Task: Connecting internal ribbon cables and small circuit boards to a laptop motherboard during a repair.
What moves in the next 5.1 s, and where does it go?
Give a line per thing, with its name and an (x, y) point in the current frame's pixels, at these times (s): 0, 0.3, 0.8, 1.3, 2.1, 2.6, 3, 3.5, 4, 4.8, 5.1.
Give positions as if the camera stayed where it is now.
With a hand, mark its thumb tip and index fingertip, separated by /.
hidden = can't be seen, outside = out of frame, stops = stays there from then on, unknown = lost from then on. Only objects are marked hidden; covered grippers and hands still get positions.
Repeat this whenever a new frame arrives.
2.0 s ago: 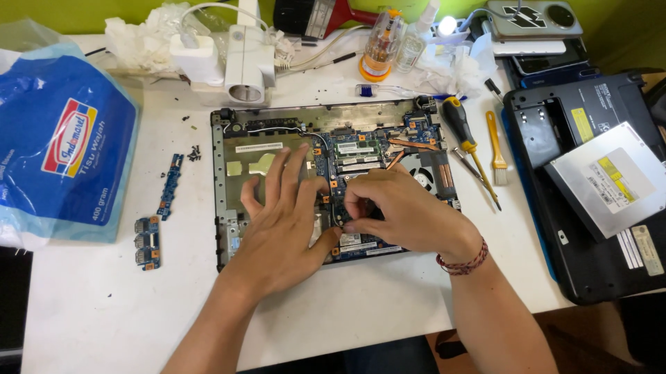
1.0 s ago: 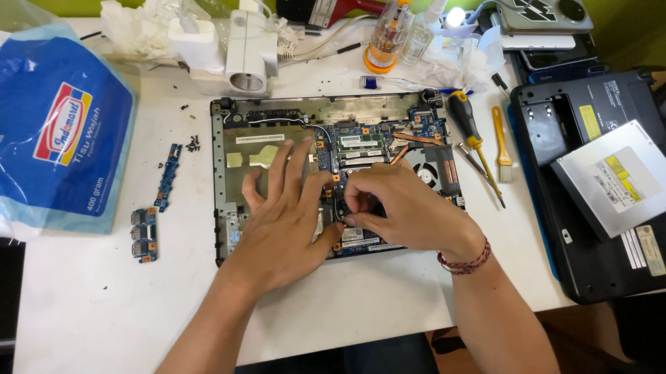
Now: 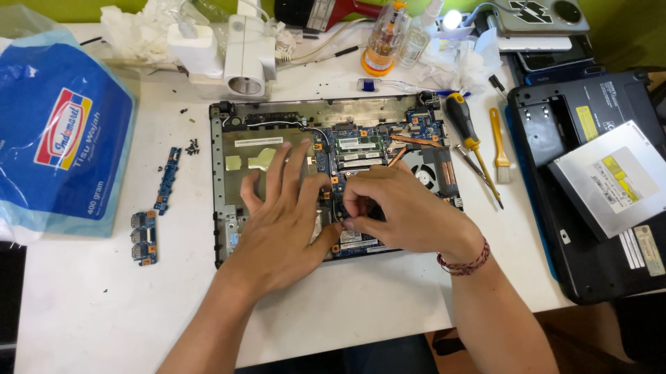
thin black and white antenna cable: (330, 168) (330, 167) (330, 167) (329, 168) (329, 167) (329, 167) (331, 168) (331, 156) stops
left hand: (334, 225)/(327, 193) (334, 224)/(327, 194) (335, 225)/(327, 192) (335, 224)/(326, 192) (332, 226)/(327, 192) (337, 223)/(328, 193) (338, 218)/(339, 203) (344, 217)/(339, 224) stops
right hand: (344, 224)/(361, 219) (343, 224)/(361, 219) (348, 225)/(359, 220) (349, 221)/(357, 220) (349, 224)/(357, 221) (348, 222)/(354, 218) (358, 231)/(364, 224) (356, 226)/(362, 225) stops

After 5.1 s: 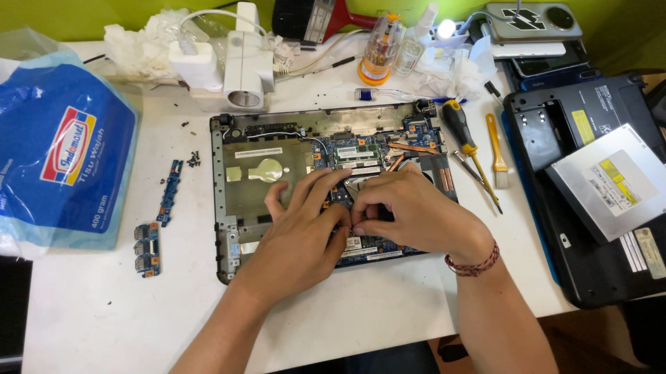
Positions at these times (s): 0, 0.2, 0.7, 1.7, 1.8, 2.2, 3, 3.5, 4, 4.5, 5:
left hand: (342, 227)/(337, 231) (344, 226)/(337, 233) (333, 223)/(341, 223) (328, 226)/(329, 178) (327, 227)/(329, 178) (330, 231)/(329, 176) (330, 233)/(329, 179) (330, 233)/(331, 180) (335, 229)/(333, 180) (328, 212)/(317, 171) (343, 229)/(327, 176)

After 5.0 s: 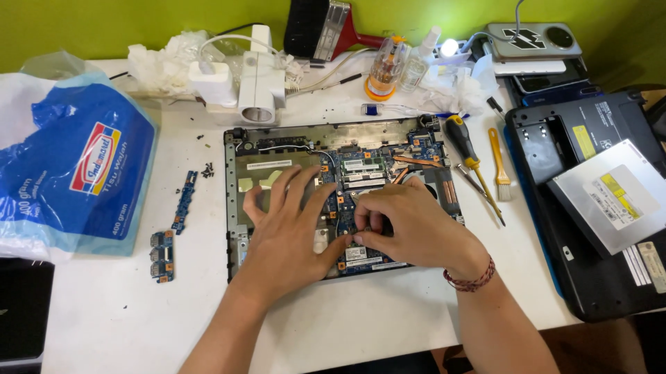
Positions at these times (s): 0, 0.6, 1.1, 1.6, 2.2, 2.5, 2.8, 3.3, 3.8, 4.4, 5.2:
left hand: (349, 239)/(334, 188) (354, 234)/(334, 192) (337, 205)/(309, 169) (239, 183)/(241, 164) (203, 167)/(198, 157) (193, 163)/(189, 161) (214, 168)/(210, 166) (218, 169)/(213, 163) (217, 168)/(214, 163) (216, 168)/(207, 161) (255, 175)/(250, 187)
right hand: (358, 241)/(367, 235) (360, 226)/(367, 224) (333, 192)/(332, 157) (330, 194)/(332, 160) (359, 168)/(349, 147) (409, 141)/(398, 136) (325, 217)/(323, 212) (253, 313)/(243, 263) (260, 294)/(236, 265) (479, 119)/(470, 138) (473, 151)/(473, 138)

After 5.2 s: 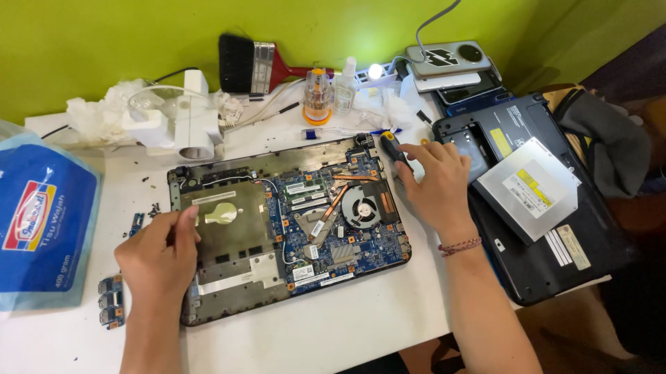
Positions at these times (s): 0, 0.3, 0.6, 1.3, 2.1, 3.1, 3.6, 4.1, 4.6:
long narrow blue circuit board: hidden hidden hidden hidden hidden hidden hidden (174, 212) (199, 228)
black and yellow screwdriver: (404, 166) (410, 168) (421, 164) (372, 160) stops
left hand: (193, 211)/(190, 223) (180, 208)/(176, 204) (150, 203)/(143, 199) (137, 209)/(134, 199) (160, 223)/(135, 209) (135, 238)/(127, 212) (143, 215)/(139, 204) (189, 213)/(165, 198) (213, 231)/(195, 206)
right hand: (400, 164)/(398, 152) (406, 166)/(408, 147) (415, 159)/(413, 140) (381, 165)/(381, 158) (377, 165)/(373, 163) (376, 162)/(375, 163) (377, 160)/(373, 160) (356, 164)/(348, 165) (216, 231)/(211, 215)

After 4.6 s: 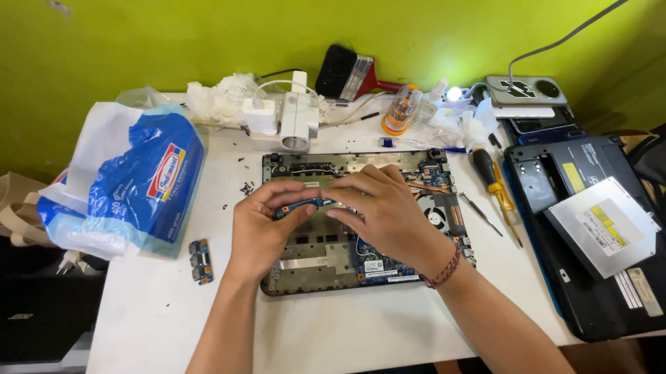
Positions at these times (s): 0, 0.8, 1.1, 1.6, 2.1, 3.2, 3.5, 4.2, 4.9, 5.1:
long narrow blue circuit board: (310, 204) (318, 166) (315, 163) (314, 163) (312, 163) (315, 164) (317, 164) (317, 162) (319, 158) (323, 157)
left hand: (318, 209)/(306, 184) (245, 180)/(243, 174) (253, 182)/(251, 176) (290, 188)/(290, 178) (305, 190)/(302, 178) (299, 181)/(295, 167) (303, 182)/(295, 171) (310, 187)/(298, 171) (314, 192)/(307, 177) (318, 193)/(310, 177)
right hand: (328, 208)/(326, 194) (337, 166)/(336, 159) (336, 164)/(333, 158) (338, 167)/(333, 159) (336, 161)/(328, 158) (342, 162)/(335, 161) (342, 162)/(336, 159) (343, 165)/(334, 157) (346, 160)/(337, 152) (350, 159)/(339, 151)

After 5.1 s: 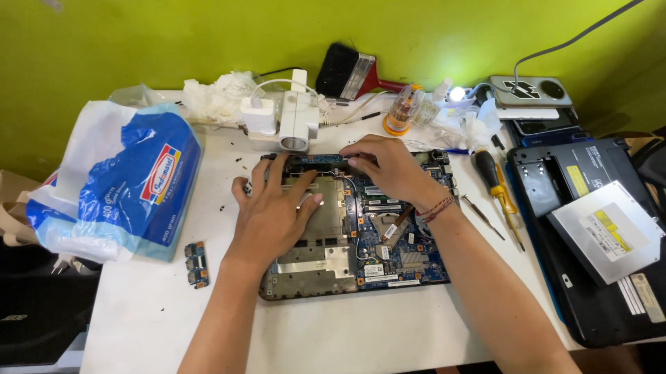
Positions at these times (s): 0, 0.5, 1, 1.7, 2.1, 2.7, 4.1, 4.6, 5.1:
left hand: (318, 196)/(311, 179) (326, 188)/(317, 179) (333, 196)/(324, 177) stops

